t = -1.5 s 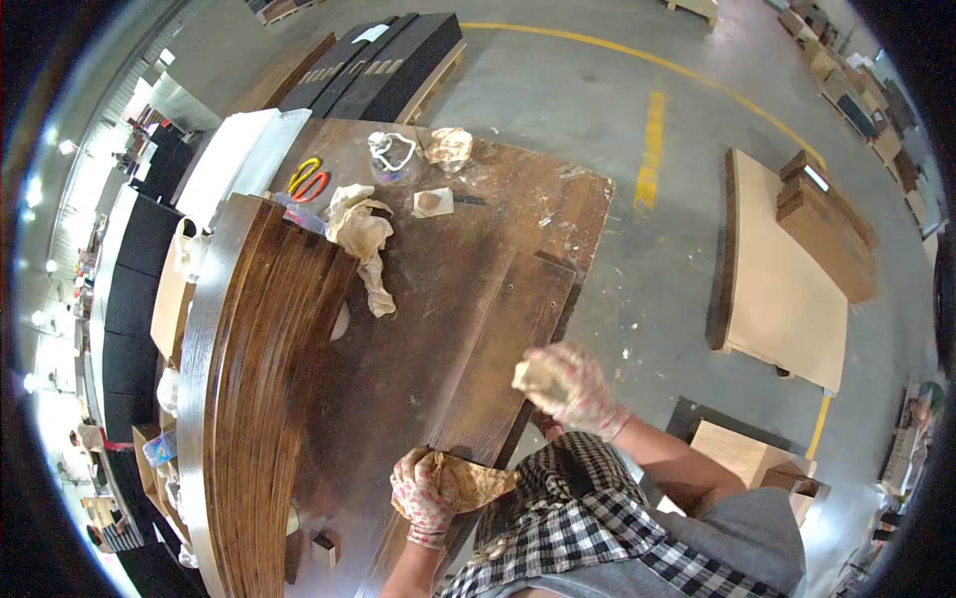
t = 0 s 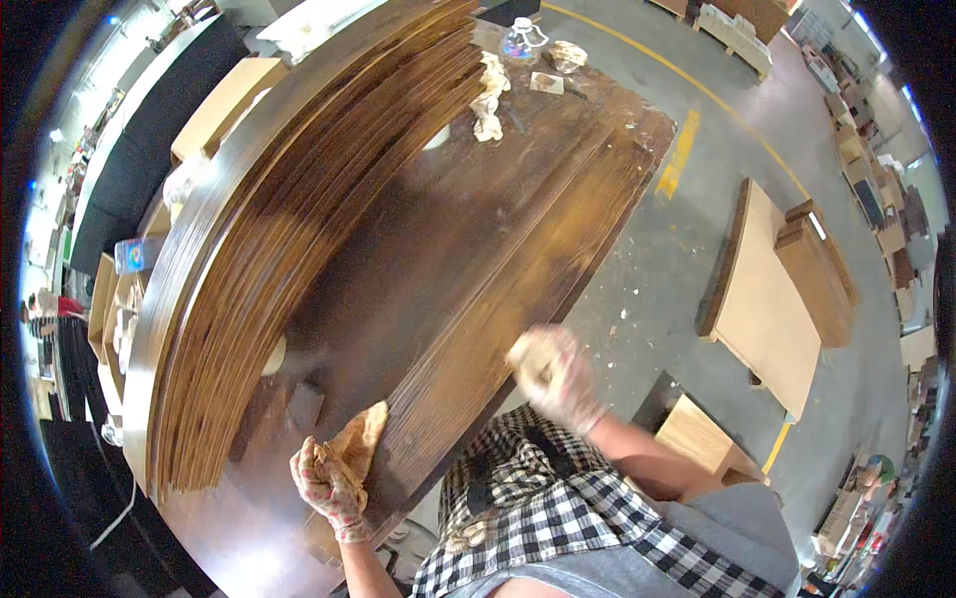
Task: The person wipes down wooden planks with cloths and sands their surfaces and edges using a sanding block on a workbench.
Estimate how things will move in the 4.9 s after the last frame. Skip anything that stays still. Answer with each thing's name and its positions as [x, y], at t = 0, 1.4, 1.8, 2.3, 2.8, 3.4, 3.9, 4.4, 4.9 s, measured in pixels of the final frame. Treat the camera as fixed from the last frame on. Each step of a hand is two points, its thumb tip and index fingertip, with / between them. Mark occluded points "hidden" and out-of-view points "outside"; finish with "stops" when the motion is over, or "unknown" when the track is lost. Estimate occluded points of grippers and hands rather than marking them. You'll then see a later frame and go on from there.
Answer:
brown stained cloth: [351, 451] [282, 528] [280, 535] [340, 475] [529, 234] [572, 180] [567, 203] [588, 185] [375, 445]
small pale sanding block: [526, 354] [371, 553] [353, 568] [453, 442] [649, 283] [654, 140] [553, 148] [615, 127] [602, 134]
long dark wooden plank: [485, 336] [485, 336] [485, 336] [485, 336] [485, 336] [485, 336] [485, 336] [485, 336] [495, 359]
left hand: [325, 454]/[312, 439] [262, 538]/[249, 526] [260, 546]/[249, 533] [388, 496]/[385, 476] [572, 276]/[578, 246] [605, 225]/[610, 191] [623, 222]/[628, 200] [601, 184]/[598, 162] [420, 433]/[391, 415]
right hand: [517, 371]/[532, 336] [379, 558]/[363, 547] [361, 580]/[340, 569] [454, 452]/[461, 423] [649, 286]/[652, 272] [660, 139]/[655, 127] [557, 142]/[540, 130] [622, 123]/[617, 118] [606, 131]/[615, 120]

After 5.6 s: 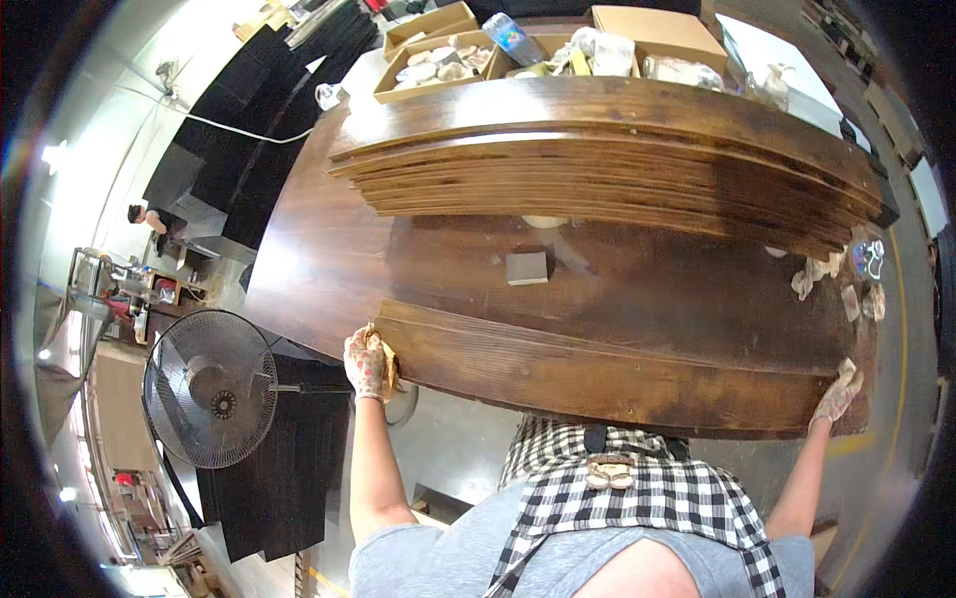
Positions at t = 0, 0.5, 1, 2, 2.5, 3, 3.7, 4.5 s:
brown stained cloth: [385, 366] [358, 363] [312, 187] [402, 329] [384, 335] [381, 334] [408, 375] [415, 372]
small pale sanding block: [845, 369] [885, 335] [884, 144] [677, 356] [683, 350] [682, 347] [683, 352] [674, 350]
long dark wooden plank: [615, 384] [636, 373] [623, 117] [579, 93] stops
left hand: [372, 336]/[369, 327] [338, 329]/[338, 318] [298, 150]/[300, 145] [410, 316]/[406, 309] [393, 330]/[383, 316] [384, 317]/[364, 299] [437, 369]/[425, 363] [432, 369]/[423, 359]
right hand: [851, 366]/[858, 368] [893, 339]/[899, 337] [887, 138]/[899, 142] [679, 365]/[696, 333] [684, 359]/[699, 327] [684, 355]/[700, 327] [686, 362]/[705, 330] [675, 359]/[697, 328]

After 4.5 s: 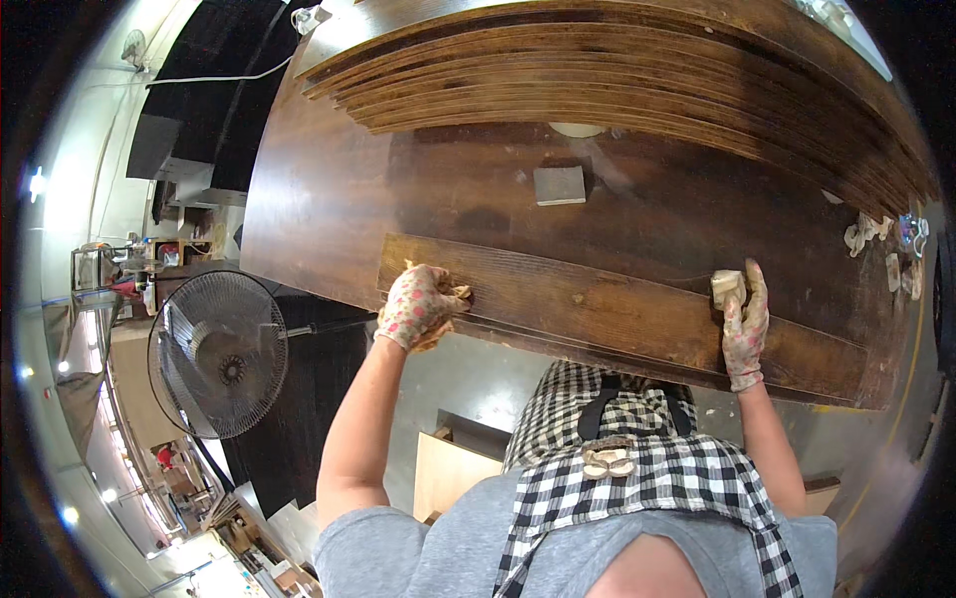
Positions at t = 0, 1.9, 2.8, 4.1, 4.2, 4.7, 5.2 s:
brown stained cloth: [439, 306] [441, 279] [554, 326] [535, 317] [538, 317] [551, 321] [514, 300]
small pale sanding block: [727, 287] [716, 278] [576, 269] [541, 261] [546, 263] [560, 270] [507, 240]
small brown sandpaper piece: hidden hidden [758, 359] [762, 359] [781, 364] [742, 353] [746, 357]
left hand: [459, 303]/[447, 291] [445, 247]/[443, 247] [584, 286]/[561, 248] [540, 281]/[530, 248] [548, 284]/[537, 248] [562, 291]/[551, 254] [517, 260]/[493, 230]
right hand: [729, 298]/[751, 265] [721, 292]/[734, 259] [747, 362]/[750, 357] [760, 358]/[767, 356] [772, 364]/[778, 366] [735, 355]/[744, 352] [736, 353]/[744, 359]

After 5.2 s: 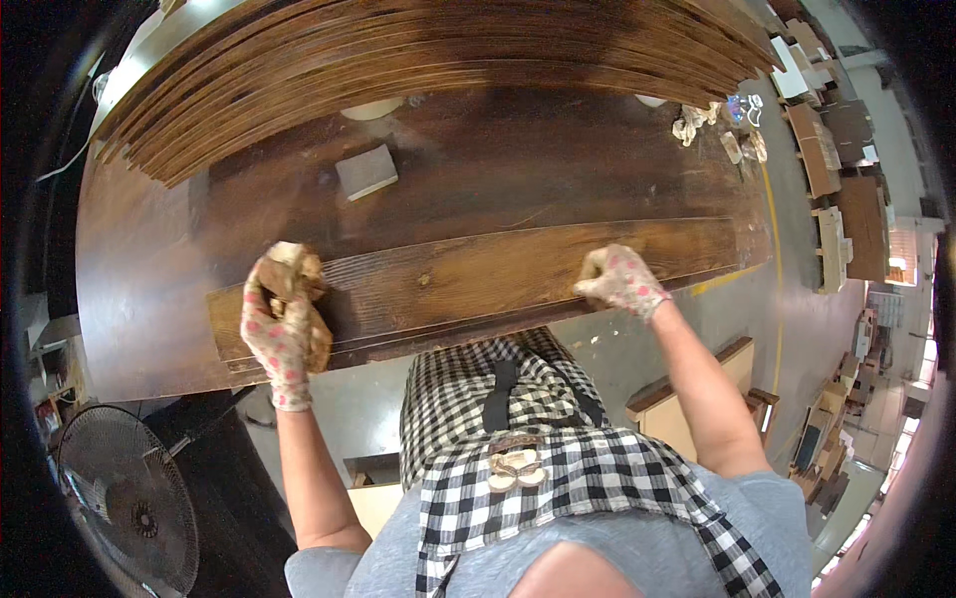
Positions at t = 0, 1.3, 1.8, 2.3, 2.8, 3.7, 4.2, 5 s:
brown stained cloth: [311, 326] [346, 327] [286, 326] [293, 331] [293, 333] [305, 324] [305, 327] [288, 330]
small pale sanding block: [282, 268] [333, 256] [250, 269] [265, 267] [263, 264] [274, 251] [273, 262] [258, 273]
small brown sandpaper piece: [590, 287] [511, 305] [515, 305] [508, 310] [460, 319] [411, 324] [543, 273] hidden
left hand: [297, 284]/[268, 262] [349, 275]/[315, 248] [266, 278]/[239, 267] [280, 277]/[247, 263] [282, 279]/[245, 263] [292, 270]/[258, 255] [293, 272]/[258, 261] [273, 278]/[248, 268]
right hand: [576, 288]/[589, 290] [494, 301]/[511, 300] [500, 304]/[515, 300] [486, 308]/[505, 310] [438, 316]/[456, 314] [389, 315]/[406, 314] [521, 263]/[535, 269] [567, 241]/[569, 246]

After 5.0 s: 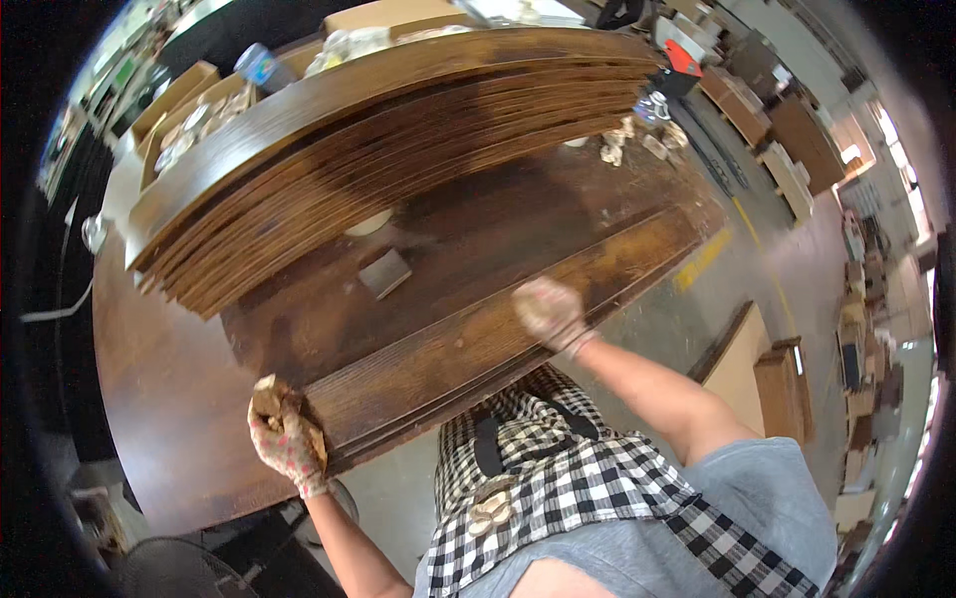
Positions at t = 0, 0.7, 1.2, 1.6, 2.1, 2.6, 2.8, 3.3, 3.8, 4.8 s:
brown stained cloth: [308, 438] [438, 372] [439, 362] [441, 365] [446, 357] [447, 358] [482, 328] [604, 299] [581, 264] [559, 275]
small pale sanding block: [269, 396] [427, 324] [421, 319] [421, 319] [428, 312] [430, 310] [467, 295] [615, 255] [698, 256] [691, 259]
left hand: [283, 398]/[259, 394] [437, 335]/[416, 316] [434, 332]/[418, 312] [433, 328]/[421, 320] [443, 325]/[427, 313] [448, 324]/[417, 305] [475, 291]/[470, 293] [615, 278]/[600, 245] [600, 310]/[612, 278] [579, 321]/[589, 292]
right hand: [518, 298]/[521, 301] [600, 249]/[600, 255] [671, 261]/[670, 257] [678, 263]/[677, 260] [667, 264]/[665, 260] [619, 254]/[629, 224] [676, 219]/[678, 216] [635, 262]/[615, 238] [704, 266]/[704, 250] [687, 267]/[699, 250]

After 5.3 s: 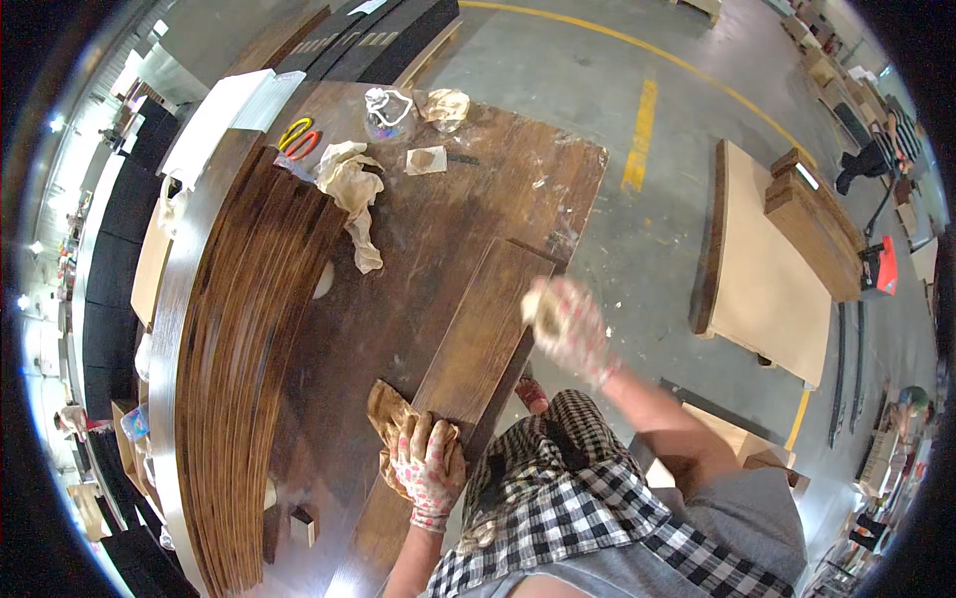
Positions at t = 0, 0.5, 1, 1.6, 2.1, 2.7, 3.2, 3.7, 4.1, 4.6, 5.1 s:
brown stained cloth: [400, 428] [401, 426] [402, 423] [405, 429] [354, 508] [342, 534] [346, 535] [343, 539] [347, 543] outside [341, 590]
small pale sanding block: [536, 306] [552, 274] [557, 271] [512, 361] [461, 474] [443, 469] [475, 417] [443, 462] [415, 517] [395, 551] [376, 589]
left hand: [454, 449]/[442, 423] [453, 446]/[443, 420] [458, 447]/[446, 421] [459, 447]/[448, 420] [381, 511]/[361, 496] [367, 539]/[349, 524] [368, 541]/[351, 527] [367, 539]/[351, 527] [367, 548]/[350, 537] [330, 595]/[321, 588] [350, 587]/[332, 578]
right hand: [537, 318]/[537, 283] [555, 287]/[551, 259] [559, 277]/[560, 249] [512, 373]/[507, 349] [463, 487]/[456, 475] [444, 478]/[445, 461] [474, 423]/[474, 400] [446, 468]/[445, 456] [418, 524]/[413, 511] [399, 556]/[396, 549] [381, 591]/[371, 591]

